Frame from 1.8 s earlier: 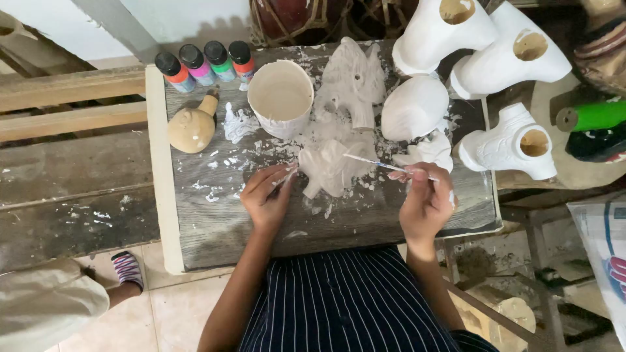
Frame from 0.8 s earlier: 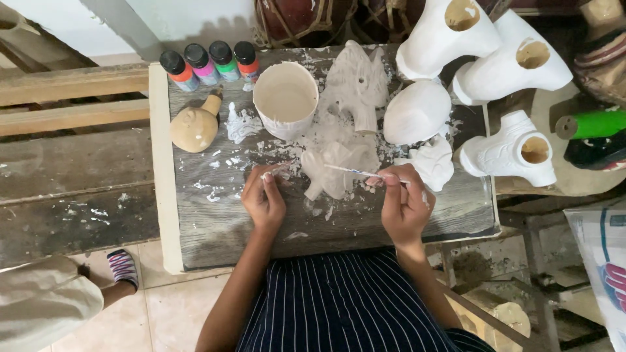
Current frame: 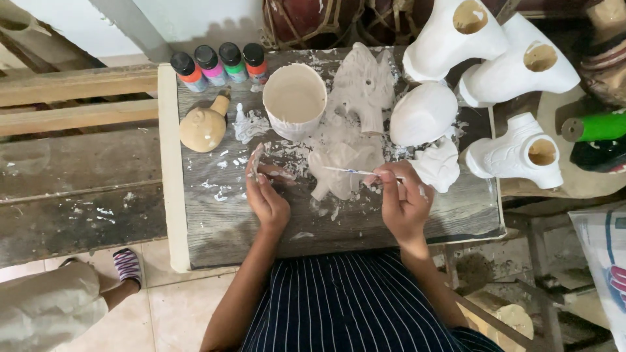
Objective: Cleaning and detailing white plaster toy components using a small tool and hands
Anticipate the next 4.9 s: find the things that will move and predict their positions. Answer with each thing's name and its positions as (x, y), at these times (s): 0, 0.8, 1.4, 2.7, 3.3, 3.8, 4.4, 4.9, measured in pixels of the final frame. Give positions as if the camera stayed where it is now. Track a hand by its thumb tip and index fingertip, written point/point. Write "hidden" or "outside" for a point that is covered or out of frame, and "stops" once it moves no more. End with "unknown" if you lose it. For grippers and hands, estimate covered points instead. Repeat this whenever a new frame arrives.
thin white paintbrush: (364, 172) (360, 158) (362, 158) (358, 163) stops
left hand: (254, 177)/(257, 150) (295, 169)/(294, 165) (295, 169)/(296, 166) (266, 172)/(286, 165) (260, 175)/(282, 164) (261, 176)/(278, 163) stops
right hand: (387, 170)/(377, 173) (380, 158)/(369, 160) (382, 156)/(371, 159) (376, 160)/(365, 163) (381, 161)/(372, 166) (382, 161)/(373, 164) (381, 162)/(376, 166) (374, 162)/(375, 167)

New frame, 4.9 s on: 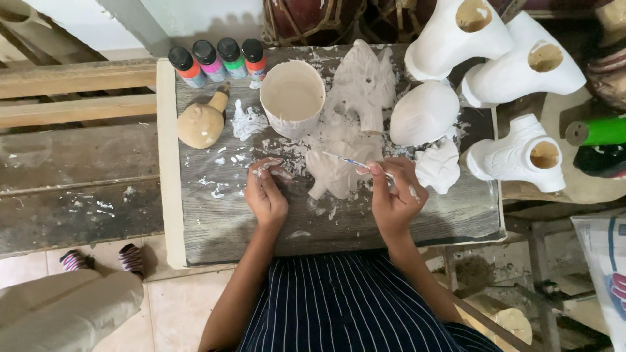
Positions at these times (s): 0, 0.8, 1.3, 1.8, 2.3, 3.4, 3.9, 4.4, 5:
thin white paintbrush: (359, 164) (353, 165) (360, 174) (370, 188) (373, 191) (374, 185) (364, 171) (377, 183) (369, 175)
right hand: (371, 162)/(372, 168) (364, 167)/(364, 167) (375, 174)/(369, 173) (385, 190)/(379, 188) (390, 194)/(383, 193) (392, 184)/(384, 185) (379, 168)/(372, 172) (394, 179)/(384, 184) (387, 173)/(380, 178)

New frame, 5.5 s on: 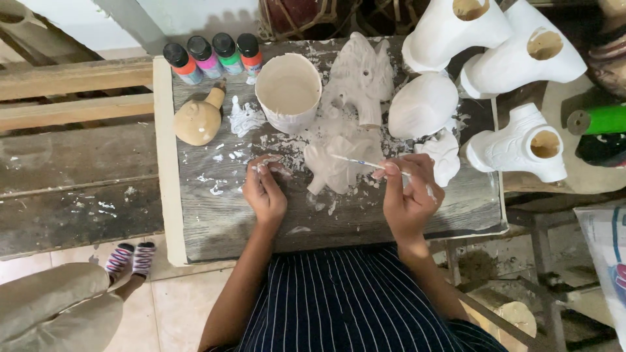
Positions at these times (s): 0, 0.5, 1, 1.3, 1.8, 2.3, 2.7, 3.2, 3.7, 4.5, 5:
thin white paintbrush: (372, 165) (366, 171) (368, 161) (368, 166) (371, 162) (365, 163) (379, 174) (370, 167) (375, 169) (379, 173) (386, 178)
right hand: (391, 161)/(381, 166) (384, 168)/(378, 172) (388, 159)/(379, 162) (385, 162)/(378, 166) (387, 160)/(380, 164) (380, 160)/(373, 166) (397, 170)/(389, 176) (387, 163)/(379, 169) (395, 168)/(384, 173) (397, 172)/(387, 175) (405, 177)/(396, 182)

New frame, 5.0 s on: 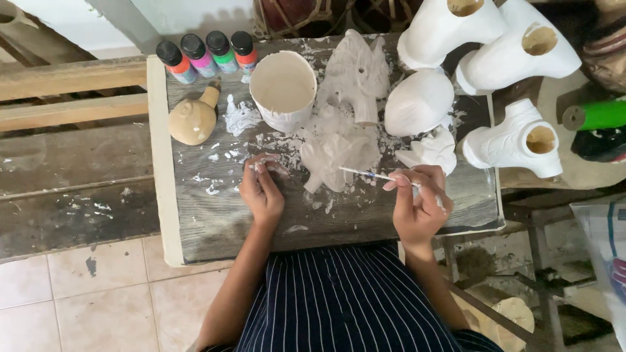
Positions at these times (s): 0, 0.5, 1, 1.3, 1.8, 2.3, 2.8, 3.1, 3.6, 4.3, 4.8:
thin white paintbrush: (380, 176) (372, 169) (386, 172) (372, 164) (382, 169) (381, 168) (370, 154) (379, 164) (374, 153) (387, 162) (381, 161)
right hand: (400, 175)/(391, 180) (394, 168)/(383, 171) (412, 173)/(400, 177) (391, 160)/(381, 166) (408, 167)/(395, 174) (404, 166)/(394, 175) (392, 153)/(381, 158) (402, 163)/(393, 170) (396, 154)/(385, 159) (414, 160)/(401, 167) (405, 159)/(394, 166)

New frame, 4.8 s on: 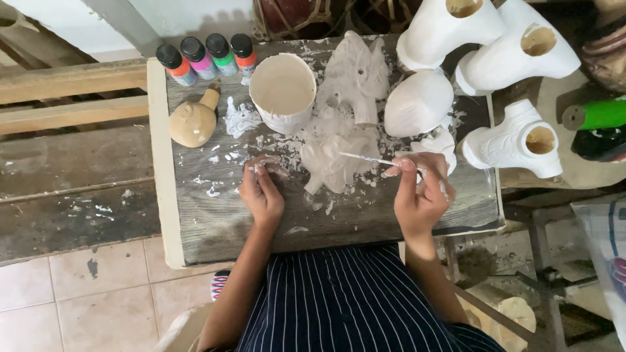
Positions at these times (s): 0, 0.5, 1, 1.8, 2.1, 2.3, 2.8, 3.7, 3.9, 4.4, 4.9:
thin white paintbrush: (382, 161) (382, 151) (393, 165) (387, 160) (388, 155) (376, 145) (393, 159) (389, 151) (386, 148) (390, 150) (394, 154)
right hand: (406, 160)/(395, 166) (406, 151)/(394, 158) (420, 160)/(406, 170) (414, 158)/(401, 167) (417, 155)/(405, 161) (399, 139)/(389, 148) (423, 157)/(411, 166) (421, 152)/(406, 161) (410, 143)/(399, 162) (418, 152)/(405, 157) (424, 157)/(411, 164)

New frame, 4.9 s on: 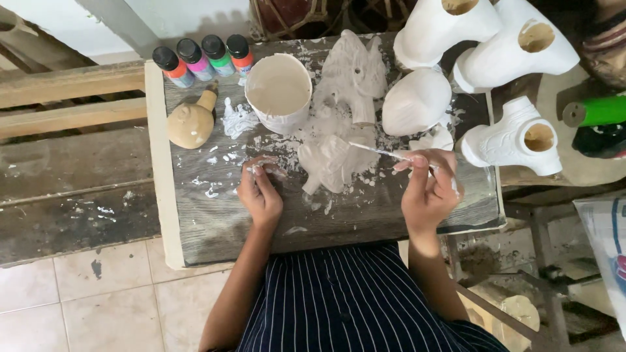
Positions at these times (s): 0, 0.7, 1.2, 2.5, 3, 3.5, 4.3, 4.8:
thin white paintbrush: (392, 154) (383, 153) (388, 170) (379, 183) (371, 178) (361, 168) (355, 167) (370, 184)
left hand: (255, 167)/(273, 160) (254, 169)/(271, 162) (255, 169)/(272, 162) (271, 165)/(279, 167) (285, 165)/(287, 163) (267, 168)/(283, 167) (265, 167)/(276, 153) (287, 165)/(285, 156)
right hand: (422, 157)/(409, 163) (408, 154)/(396, 162) (410, 164)/(399, 173) (400, 179)/(389, 186) (391, 176)/(382, 180) (382, 165)/(370, 170) (373, 164)/(361, 166) (391, 180)/(379, 185)

